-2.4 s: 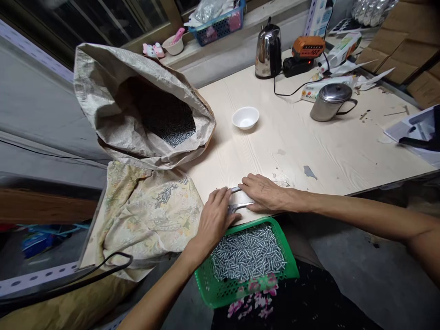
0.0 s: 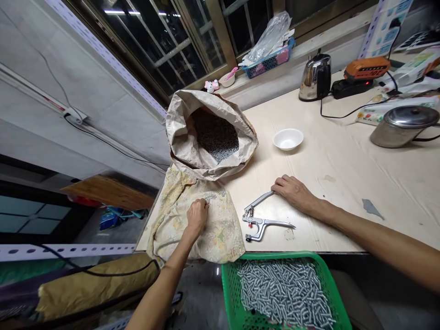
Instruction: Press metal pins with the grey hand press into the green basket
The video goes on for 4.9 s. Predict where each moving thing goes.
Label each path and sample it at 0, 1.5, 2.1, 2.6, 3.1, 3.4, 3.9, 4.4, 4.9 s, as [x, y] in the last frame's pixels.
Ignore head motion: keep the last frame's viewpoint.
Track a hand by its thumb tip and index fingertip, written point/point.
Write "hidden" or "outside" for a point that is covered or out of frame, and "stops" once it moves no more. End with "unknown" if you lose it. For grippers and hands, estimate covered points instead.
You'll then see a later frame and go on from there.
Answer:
grey metal hand press: [258, 220] [258, 218] [258, 220] [259, 219] [272, 214] [261, 206] [258, 210] [260, 215] [253, 211]
left hand: [205, 206]/[207, 207] [251, 228]/[251, 233] [254, 230]/[251, 237] [259, 229]/[254, 224] [278, 216]/[276, 210] [277, 220]/[277, 210] [270, 225]/[270, 222] [255, 224]/[249, 231] [250, 241]/[247, 248]
right hand: [277, 189]/[274, 192] [277, 218]/[278, 224] [281, 228]/[268, 195] [282, 224]/[277, 207] [278, 214]/[282, 213] [280, 219]/[279, 202] [276, 188]/[276, 191] [278, 184]/[277, 187] [279, 185]/[277, 189]

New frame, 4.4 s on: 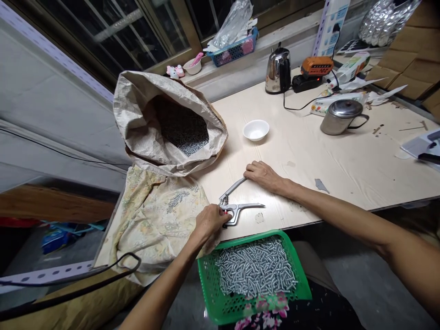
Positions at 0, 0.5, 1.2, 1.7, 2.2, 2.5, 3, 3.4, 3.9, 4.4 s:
small metal pin: hidden hidden hidden hidden hidden hidden hidden [223, 211] [226, 213] [228, 220]
left hand: [229, 216]/[222, 224] [223, 233]/[220, 240] [193, 192]/[196, 194] [192, 196]/[195, 199] [190, 195]/[193, 196] [192, 197]/[196, 198] [190, 195]/[194, 196] [221, 211]/[221, 213] [228, 211]/[226, 217] [234, 217]/[227, 225]
right hand: [249, 175]/[248, 178] [249, 175]/[248, 179] [250, 174]/[248, 179] [243, 206]/[246, 205] [249, 195]/[251, 200] [249, 195]/[251, 200] [249, 195]/[251, 200] [247, 194]/[250, 201] [248, 194]/[251, 201] [248, 202]/[251, 203]

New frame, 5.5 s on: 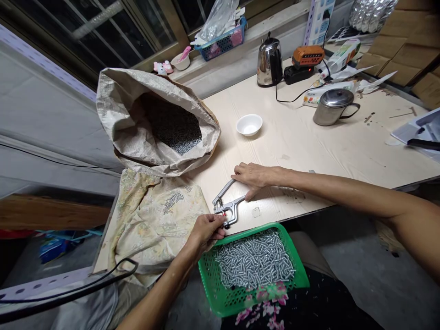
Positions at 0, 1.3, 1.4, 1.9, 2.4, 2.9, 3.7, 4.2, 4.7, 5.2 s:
grey metal hand press: [228, 204] [223, 200] [224, 200] [224, 202] [224, 200] [223, 201] [224, 199] [226, 202] [226, 203] [232, 195]
small metal pin: hidden hidden hidden hidden hidden hidden [218, 209] [222, 215] [222, 217] hidden
left hand: [229, 216]/[225, 224] [257, 210]/[257, 199] [255, 209]/[255, 198] [219, 208]/[215, 216] [192, 203]/[194, 208] [185, 189]/[189, 192] [217, 209]/[219, 211] [226, 212]/[220, 221] [228, 213]/[222, 221] [236, 204]/[231, 189]
right hand: [246, 200]/[238, 183] [242, 173]/[243, 174] [241, 171]/[243, 173] [243, 170]/[244, 174] [243, 171]/[244, 175] [242, 173]/[242, 174] [243, 195]/[243, 200] [243, 196]/[243, 199] [244, 201]/[232, 178] [245, 200]/[241, 186]

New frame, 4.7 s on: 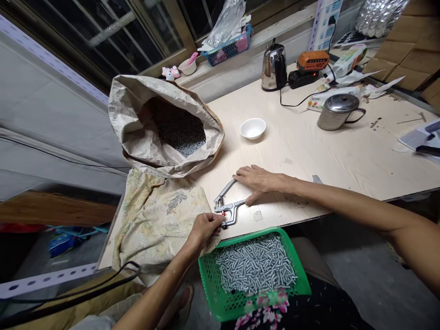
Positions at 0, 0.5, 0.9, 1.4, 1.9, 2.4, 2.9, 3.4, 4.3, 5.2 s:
grey metal hand press: [228, 205] [234, 198] [239, 195] [227, 204] [231, 206] [225, 203] [226, 203] [227, 200] [227, 204] [228, 207]
left hand: [229, 216]/[223, 223] [238, 206]/[233, 192] [242, 196]/[242, 194] [249, 208]/[253, 203] [227, 215]/[217, 225] [210, 224]/[210, 228] [188, 191]/[192, 192] [189, 195]/[190, 196] [224, 214]/[222, 220] [225, 218]/[221, 226]
right hand: [246, 204]/[235, 181] [247, 203]/[243, 189] [243, 193]/[246, 193] [243, 177]/[245, 178] [243, 174]/[245, 178] [245, 173]/[247, 177] [242, 180]/[244, 179] [239, 199]/[242, 201] [239, 199]/[243, 203] [239, 211]/[233, 190]

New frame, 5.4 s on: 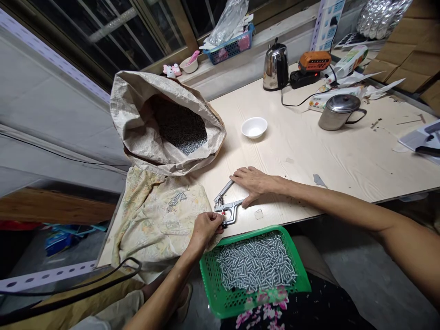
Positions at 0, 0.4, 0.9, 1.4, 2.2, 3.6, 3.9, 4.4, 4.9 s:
small metal pin: hidden hidden hidden hidden hidden [226, 209] [227, 211] [229, 215] [231, 219]
left hand: [226, 215]/[223, 224] [229, 210]/[224, 202] [242, 201]/[239, 194] [223, 196]/[221, 194] [199, 217]/[200, 220] [229, 205]/[226, 212] [231, 206]/[225, 217] [235, 211]/[227, 219] [237, 216]/[231, 223]
right hand: [242, 206]/[232, 181] [241, 204]/[238, 189] [244, 200]/[246, 193] [245, 201]/[239, 190] [245, 191]/[246, 194] [245, 189]/[248, 192] [245, 189]/[248, 192] [239, 186]/[239, 187] [246, 203]/[236, 181]

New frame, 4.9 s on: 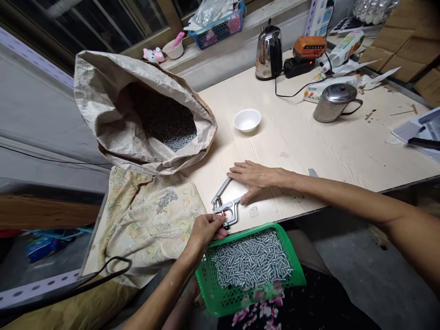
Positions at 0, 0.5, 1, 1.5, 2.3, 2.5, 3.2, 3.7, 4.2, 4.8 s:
grey metal hand press: [228, 204] [227, 204] [236, 197] [220, 198] [220, 202] [221, 201] [218, 201] [218, 201] [219, 196] [222, 197]
left hand: [231, 215]/[225, 223] [221, 210]/[219, 216] [243, 195]/[240, 189] [244, 205]/[245, 195] [210, 209]/[211, 214] [209, 215]/[212, 219] [174, 186]/[180, 188] [174, 189]/[178, 193] [210, 207]/[211, 211] [219, 207]/[214, 214]
right hand: [240, 201]/[229, 179] [245, 201]/[238, 184] [240, 196]/[243, 189] [242, 182]/[239, 177] [237, 171]/[239, 174] [238, 171]/[238, 175] [237, 170]/[238, 175] [229, 201]/[233, 197] [233, 193]/[236, 198] [234, 190]/[238, 195]

